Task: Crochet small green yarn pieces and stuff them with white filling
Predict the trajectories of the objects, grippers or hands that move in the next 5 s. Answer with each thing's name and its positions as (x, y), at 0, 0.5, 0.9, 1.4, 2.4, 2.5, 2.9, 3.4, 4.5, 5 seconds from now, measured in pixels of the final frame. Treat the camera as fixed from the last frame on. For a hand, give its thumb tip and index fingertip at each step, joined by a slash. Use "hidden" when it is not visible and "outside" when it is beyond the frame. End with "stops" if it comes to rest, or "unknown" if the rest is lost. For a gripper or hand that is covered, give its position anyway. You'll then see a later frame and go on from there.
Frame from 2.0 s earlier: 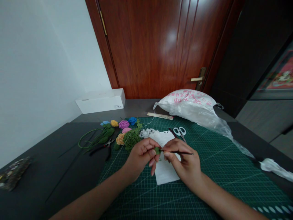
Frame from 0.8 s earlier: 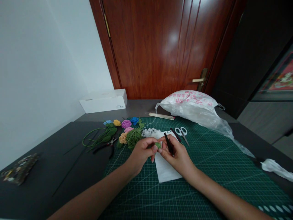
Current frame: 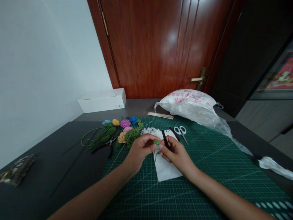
small green crocheted piece: (157, 144) (157, 142) (150, 137) (149, 142) (158, 154) (158, 153) (158, 155) (161, 157) (159, 150) (154, 147)
black tweezers: (165, 140) (167, 139) (166, 136) (165, 139) (170, 139) (172, 135) (186, 119) (183, 119) (181, 126) (182, 126)
clump of white fiber filling: (149, 131) (149, 131) (149, 131) (149, 131) (158, 136) (158, 136) (172, 136) (170, 135) (168, 138) (173, 134)
left hand: (159, 146)/(161, 143) (160, 144)/(161, 142) (151, 132)/(152, 136) (152, 137)/(154, 132) (164, 146)/(162, 145) (164, 147)/(162, 146) (164, 148)/(162, 144) (165, 152)/(162, 132) (159, 146)/(159, 145) (155, 141)/(154, 141)
right hand: (158, 145)/(161, 148) (160, 142)/(162, 147) (162, 138)/(161, 141) (162, 141)/(160, 140) (166, 142)/(166, 139) (168, 137)/(170, 137) (180, 122)/(185, 128) (177, 124)/(183, 130) (172, 129)/(171, 125) (173, 129)/(179, 133)

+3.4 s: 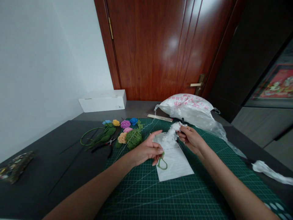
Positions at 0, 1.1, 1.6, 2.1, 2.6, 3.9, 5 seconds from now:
small green crocheted piece: (161, 157) (159, 150) (155, 147) (163, 158) (163, 157) (155, 144) (157, 147)
black tweezers: (183, 122) (181, 129) (182, 128) (166, 136) (183, 126) (174, 137) (178, 135)
clump of white fiber filling: (170, 136) (169, 138) (173, 136) (163, 143) (173, 137) (165, 146) (167, 140)
left hand: (165, 152)/(162, 133) (160, 146)/(159, 145) (156, 141)/(155, 141) (165, 153)/(166, 139) (165, 153)/(163, 148) (157, 144)/(156, 142) (157, 144)/(158, 142)
right hand: (177, 126)/(182, 132) (172, 130)/(171, 127) (173, 131)/(179, 135) (162, 142)/(167, 146) (174, 127)/(173, 128) (166, 143)/(167, 143) (172, 139)/(173, 137)

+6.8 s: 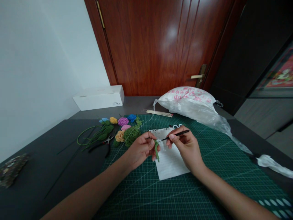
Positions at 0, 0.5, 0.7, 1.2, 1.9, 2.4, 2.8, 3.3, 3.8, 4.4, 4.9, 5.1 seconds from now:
small green crocheted piece: (157, 147) (157, 149) (157, 151) (157, 151) (158, 154) (157, 150) stops
black tweezers: (177, 134) (175, 138) (174, 138) (178, 136) (175, 141) (178, 138) (177, 137) (179, 136) (180, 136) (174, 139) (176, 136) (176, 137)
left hand: (156, 141)/(155, 141) (158, 149)/(157, 143) (159, 153)/(158, 148) (159, 154)/(156, 148) (162, 155)/(158, 151) (161, 153)/(156, 147) (162, 154)/(157, 149) (160, 151)/(155, 147) (161, 152)/(155, 148) stops
right hand: (169, 134)/(172, 137) (167, 139)/(171, 141) (167, 140)/(170, 141) (174, 135)/(176, 137) (166, 144)/(169, 145) (174, 137)/(176, 139) (171, 138)/(174, 140) (173, 138)/(175, 138) (173, 136)/(174, 138) (166, 141)/(168, 143) (173, 135)/(174, 138) (172, 135)/(173, 139)

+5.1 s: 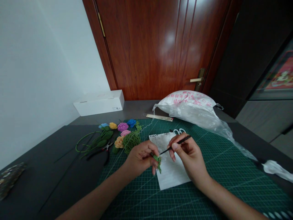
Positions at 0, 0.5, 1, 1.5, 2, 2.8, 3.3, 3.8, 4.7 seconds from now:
small green crocheted piece: (157, 159) (157, 161) (157, 158) (157, 160) (158, 153) (157, 160) (156, 154) stops
black tweezers: (177, 144) (174, 151) (178, 145) (177, 145) (178, 143) (174, 151) (178, 149) (179, 149) (179, 145)
left hand: (162, 162)/(156, 157) (160, 164)/(157, 159) (160, 162)/(155, 156) (158, 164)/(155, 154) (161, 156)/(156, 151) (160, 162)/(158, 158) (160, 156)/(157, 153) (160, 154)/(157, 152) (158, 155)/(155, 151)
right hand: (172, 143)/(174, 146) (166, 150)/(169, 154) (174, 144)/(176, 146) (170, 146)/(173, 149) (170, 143)/(173, 148) (167, 151)/(169, 154) (172, 149)/(172, 152) (172, 150)/(173, 153) (174, 144)/(174, 148)

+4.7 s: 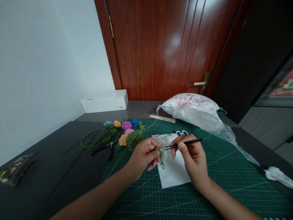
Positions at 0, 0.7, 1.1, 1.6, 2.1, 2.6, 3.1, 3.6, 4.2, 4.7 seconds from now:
black tweezers: (184, 144) (184, 147) (184, 148) (184, 147) (184, 147) (181, 146) (180, 148) (183, 146) stops
right hand: (179, 142)/(179, 146) (178, 146)/(176, 150) (178, 147)/(177, 151) (179, 147)/(178, 149) (179, 147)/(178, 148) (175, 145)/(174, 149) (172, 151)/(169, 155) (178, 147)/(177, 148) stops

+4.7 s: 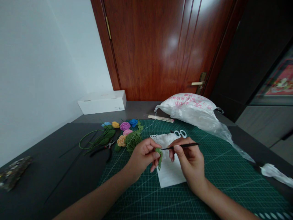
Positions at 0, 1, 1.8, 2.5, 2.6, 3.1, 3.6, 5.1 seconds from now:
black tweezers: (181, 146) (178, 147) (181, 150) (178, 155) (178, 154) (185, 142) (183, 145) (175, 147)
left hand: (163, 153)/(159, 150) (163, 154)/(157, 149) (162, 154)/(158, 149) (165, 159)/(160, 154) (164, 161)/(159, 156) (158, 151)/(156, 145) (161, 153)/(156, 146) (162, 156)/(158, 151)
right hand: (175, 145)/(175, 149) (171, 146)/(170, 150) (174, 149)/(172, 152) (170, 155)/(168, 160) (169, 154)/(167, 159) (180, 142)/(179, 143) (176, 143)/(174, 147) (163, 148)/(164, 151)

